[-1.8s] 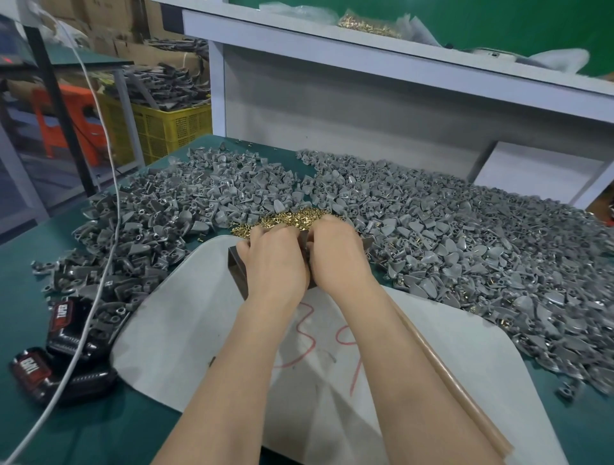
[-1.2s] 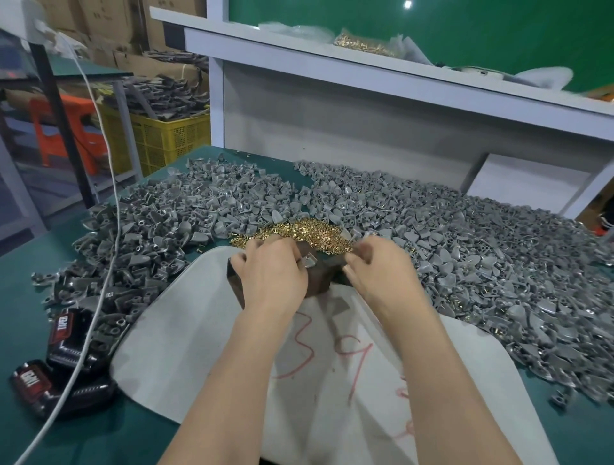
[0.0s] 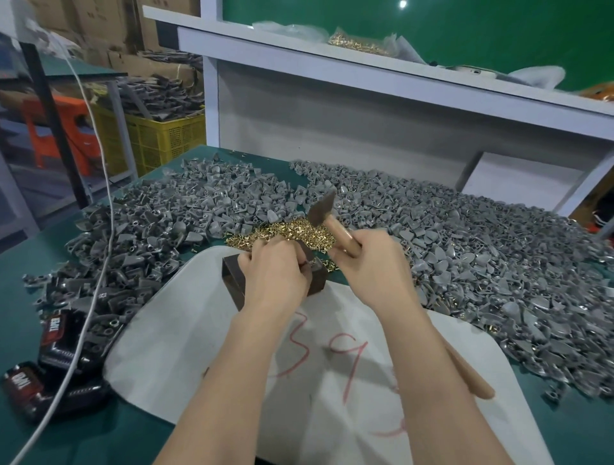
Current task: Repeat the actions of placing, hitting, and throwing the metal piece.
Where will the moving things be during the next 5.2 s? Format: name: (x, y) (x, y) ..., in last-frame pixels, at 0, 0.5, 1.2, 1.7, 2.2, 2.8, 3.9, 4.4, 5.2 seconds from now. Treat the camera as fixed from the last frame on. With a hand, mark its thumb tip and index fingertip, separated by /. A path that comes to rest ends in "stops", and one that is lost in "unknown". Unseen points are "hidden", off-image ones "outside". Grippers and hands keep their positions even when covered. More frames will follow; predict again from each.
wooden-handled hammer: (393, 288) (375, 291) (376, 290) (376, 292) (376, 293) (397, 290) (403, 288) (413, 312) (374, 315)
small grey metal piece: (305, 266) hidden hidden hidden hidden (300, 259) (303, 259) (298, 262) (315, 252)
left hand: (300, 258)/(305, 260) (304, 257)/(304, 261) (302, 257)/(304, 260) (300, 257)/(305, 261) (300, 257)/(305, 258) (289, 254)/(292, 256) (292, 253)/(294, 262) (291, 252)/(293, 256) (307, 247)/(312, 245)
right hand: (333, 248)/(354, 263) (326, 258)/(325, 261) (327, 258)/(330, 262) (324, 258)/(324, 260) (323, 260)/(325, 260) (339, 232)/(346, 246) (343, 216)/(340, 189) (329, 252)/(321, 230) (321, 250)/(316, 237)

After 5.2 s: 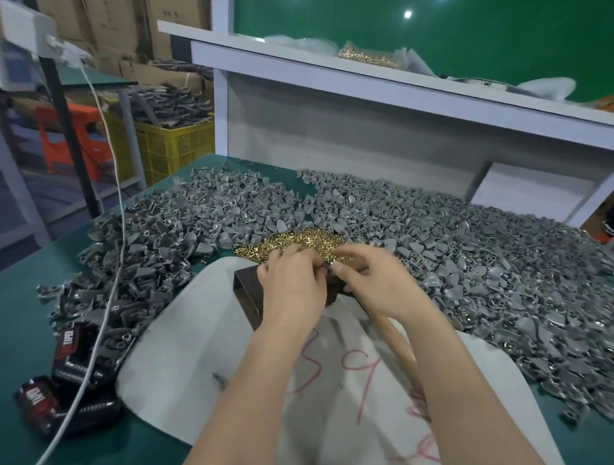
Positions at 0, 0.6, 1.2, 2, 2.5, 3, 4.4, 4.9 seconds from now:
small grey metal piece: hidden hidden hidden (309, 233) (301, 267) (309, 270) (354, 264) (352, 264)
left hand: (318, 259)/(322, 257) (246, 235)/(243, 217) (253, 237)/(250, 218) (312, 240)/(317, 220) (298, 258)/(302, 258) (299, 263)/(301, 258) (345, 258)/(351, 256) (344, 262)/(350, 261)
right hand: (332, 263)/(327, 249) (247, 242)/(242, 248) (252, 240)/(252, 244) (321, 224)/(313, 220) (325, 258)/(321, 256) (329, 261)/(327, 260) (368, 253)/(361, 242) (367, 253)/(358, 245)

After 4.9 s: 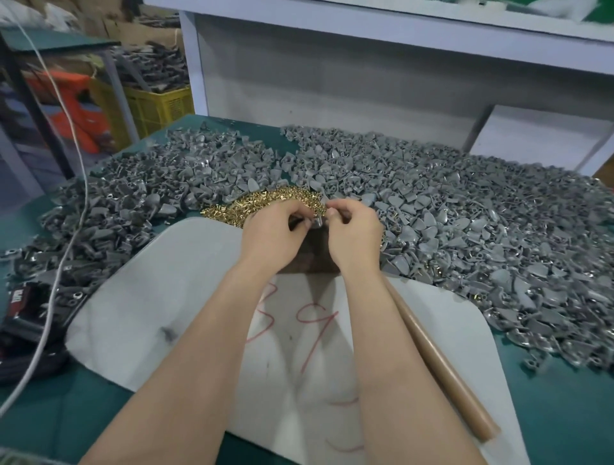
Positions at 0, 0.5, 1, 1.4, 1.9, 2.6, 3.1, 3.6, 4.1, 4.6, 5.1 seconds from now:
wooden-handled hammer: (408, 319) (408, 319) (408, 319) (408, 319) (408, 319) (408, 319) (408, 319) (408, 319) (387, 319) (431, 291) (429, 282)
left hand: (308, 219)/(315, 217) (304, 218)/(314, 215) (306, 219)/(312, 217) (304, 219)/(311, 218) (304, 218)/(310, 218) (303, 218)/(309, 219) (303, 218)/(310, 219) (302, 217)/(306, 219) (303, 225)/(306, 225) (300, 227)/(305, 228) (300, 226)/(301, 230)
right hand: (333, 208)/(325, 200) (322, 210)/(319, 209) (320, 215)/(315, 216) (320, 214)/(316, 216) (321, 211)/(317, 208) (316, 213)/(313, 214) (318, 211)/(318, 214) (331, 206)/(338, 204) (361, 264)/(367, 264) (366, 214)/(362, 184) (352, 211)/(335, 169)

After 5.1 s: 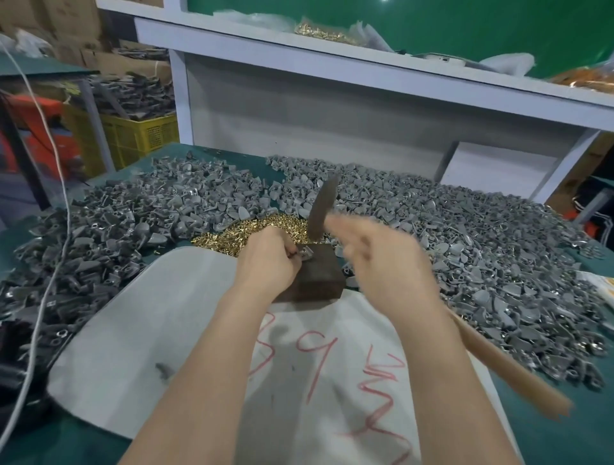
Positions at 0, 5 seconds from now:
left hand: (295, 253)/(296, 257) (295, 236)/(304, 230)
right hand: (349, 239)/(332, 200) (315, 232)/(308, 224)

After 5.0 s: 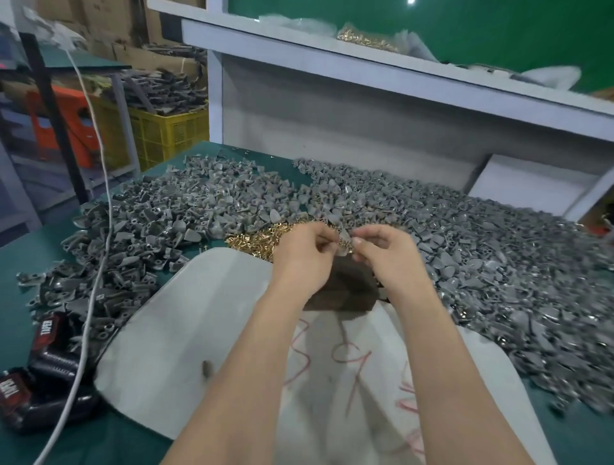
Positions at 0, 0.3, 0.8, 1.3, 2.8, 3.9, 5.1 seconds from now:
wooden-handled hammer: hidden hidden (465, 357) (465, 357) (465, 357) (461, 337) (462, 323)
small grey metal piece: (343, 242) (332, 262) (338, 245) (342, 250) hidden (331, 265) (332, 262)
left hand: (333, 244)/(342, 239) (327, 257)/(332, 248) (337, 238)/(340, 247) (339, 241)/(342, 249) (319, 254)/(319, 263) (323, 262)/(323, 261) (325, 261)/(321, 266)
right hand: (351, 241)/(345, 232) (351, 249)/(347, 249) (341, 240)/(337, 235) (343, 244)/(342, 240) (335, 254)/(334, 249) (403, 278)/(405, 280) (380, 246)/(368, 212)

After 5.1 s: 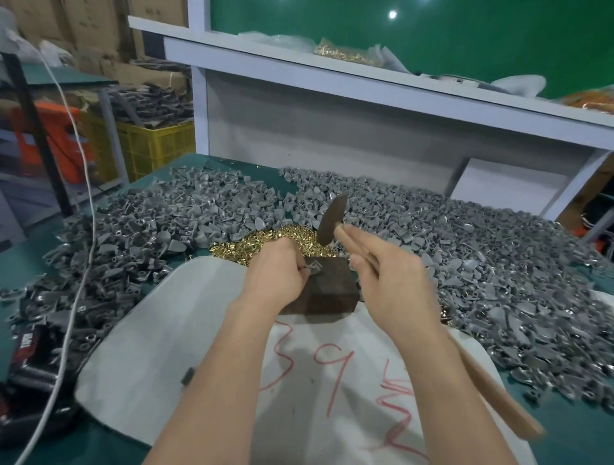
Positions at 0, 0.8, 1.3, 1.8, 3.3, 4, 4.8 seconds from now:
wooden-handled hammer: (422, 316) (432, 339) (419, 334) (409, 330) (409, 330) (409, 330) hidden
small grey metal piece: hidden hidden hidden hidden (275, 211) (226, 214) (325, 242)
left hand: (307, 266)/(303, 271) (309, 266)/(308, 270) (323, 255)/(327, 256) (221, 222)/(211, 209) (269, 210)/(267, 212) (218, 218)/(219, 208) (321, 240)/(319, 238)
right hand: (356, 249)/(343, 217) (379, 264)/(382, 278) (324, 252)/(321, 249) (247, 225)/(239, 218) (312, 223)/(304, 219) (279, 249)/(281, 244) (346, 237)/(339, 236)

